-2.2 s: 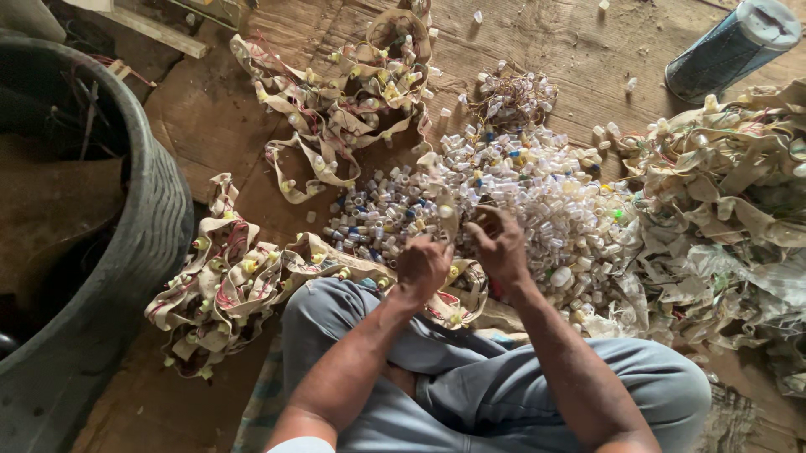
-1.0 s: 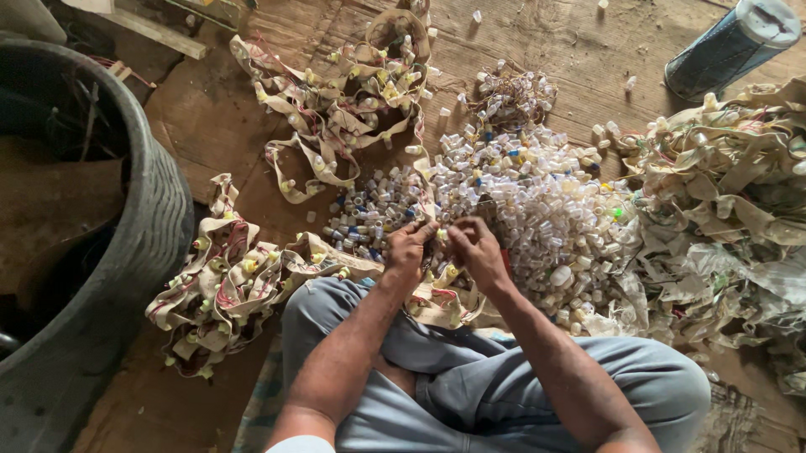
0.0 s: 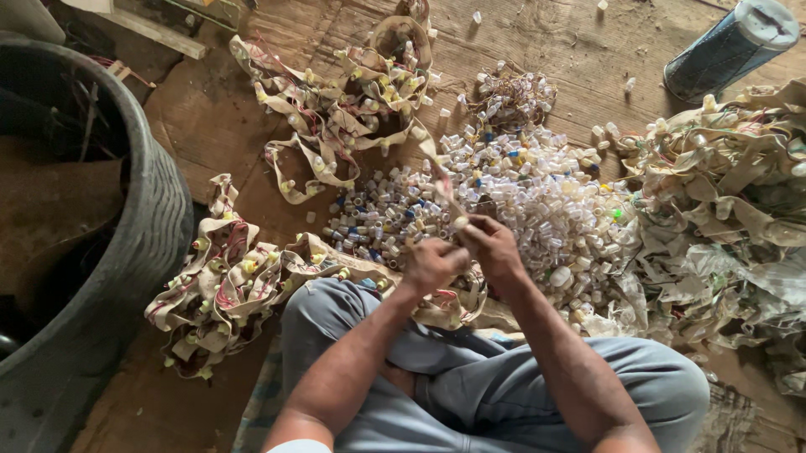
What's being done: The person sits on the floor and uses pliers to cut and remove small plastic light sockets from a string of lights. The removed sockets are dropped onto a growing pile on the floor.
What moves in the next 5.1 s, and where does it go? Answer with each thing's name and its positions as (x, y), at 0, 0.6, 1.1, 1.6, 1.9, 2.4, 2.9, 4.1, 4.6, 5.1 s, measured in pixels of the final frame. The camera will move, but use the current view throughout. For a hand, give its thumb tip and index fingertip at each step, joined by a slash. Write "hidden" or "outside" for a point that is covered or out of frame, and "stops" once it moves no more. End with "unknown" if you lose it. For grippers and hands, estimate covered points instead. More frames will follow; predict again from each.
beige strip of string lights: (458, 226) (439, 232) (440, 230) (438, 231) (441, 232) (449, 230) (429, 232) (437, 227) (440, 228) (436, 219)
left hand: (454, 249)/(452, 254) (438, 225)/(437, 234) (438, 228)/(441, 235) (436, 225)/(440, 233) (435, 224)/(438, 233) (444, 230)/(449, 233) (423, 222)/(433, 223) (436, 223)/(440, 236) (437, 223)/(442, 237) (439, 229)/(442, 245)
right hand: (467, 224)/(460, 216) (454, 232)/(454, 236) (449, 237)/(451, 233) (449, 239)/(456, 227) (456, 245)/(459, 221) (462, 229)/(460, 222) (433, 264)/(433, 249) (452, 234)/(448, 235) (454, 235)/(452, 229) (447, 209)/(460, 190)

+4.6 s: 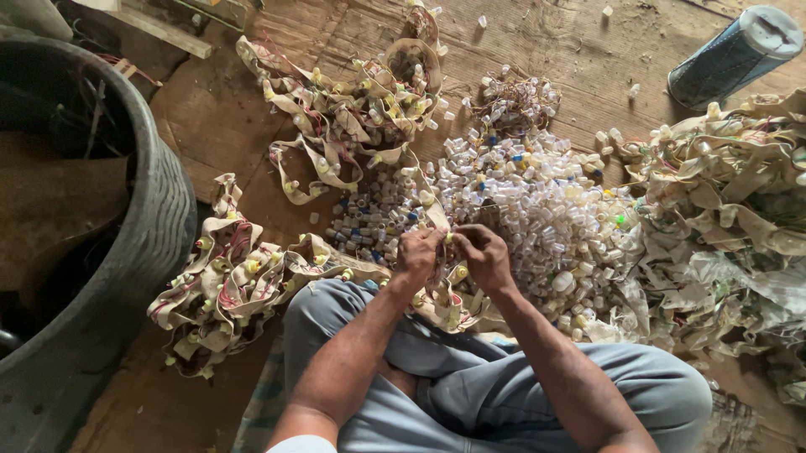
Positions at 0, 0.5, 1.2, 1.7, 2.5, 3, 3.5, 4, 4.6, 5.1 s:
beige strip of string lights: (443, 232) (439, 222) (480, 216) (463, 232) (459, 237) (457, 230) (452, 229) (463, 230) (455, 233) (456, 238)
left hand: (440, 227)/(445, 240) (442, 232)/(445, 249) (469, 247)/(478, 248) (463, 244)/(470, 233) (460, 237)/(459, 231) (459, 232)/(458, 224) (456, 233)/(455, 224) (454, 252)/(463, 242) (459, 236)/(460, 247) (447, 233)/(452, 248)
right hand: (457, 238)/(455, 233) (450, 213)/(463, 194) (457, 139)/(447, 125) (479, 229)/(469, 232) (464, 246)/(471, 238) (473, 239)/(469, 235) (479, 239)/(476, 228) (500, 224)/(507, 212) (468, 243)/(466, 237) (467, 247)/(467, 235)

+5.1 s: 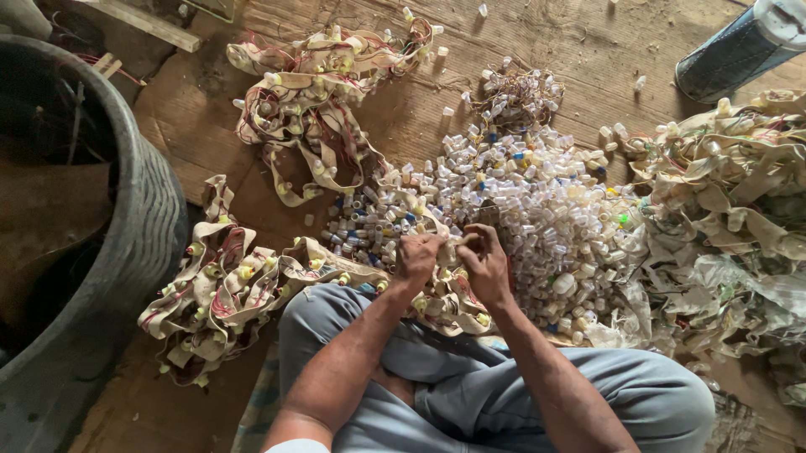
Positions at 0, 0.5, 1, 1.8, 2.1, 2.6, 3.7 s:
left hand: (441, 233)/(445, 249) (441, 231)/(444, 249) (463, 252)/(453, 264) (439, 228)/(443, 225) (439, 224)/(444, 221) (451, 248)/(445, 246) (440, 226)/(447, 229)
right hand: (461, 249)/(461, 236) (462, 245)/(461, 234) (447, 211)/(454, 206) (458, 233)/(457, 230) (460, 239)/(456, 235) (443, 223)/(454, 205) (457, 234)/(455, 230)

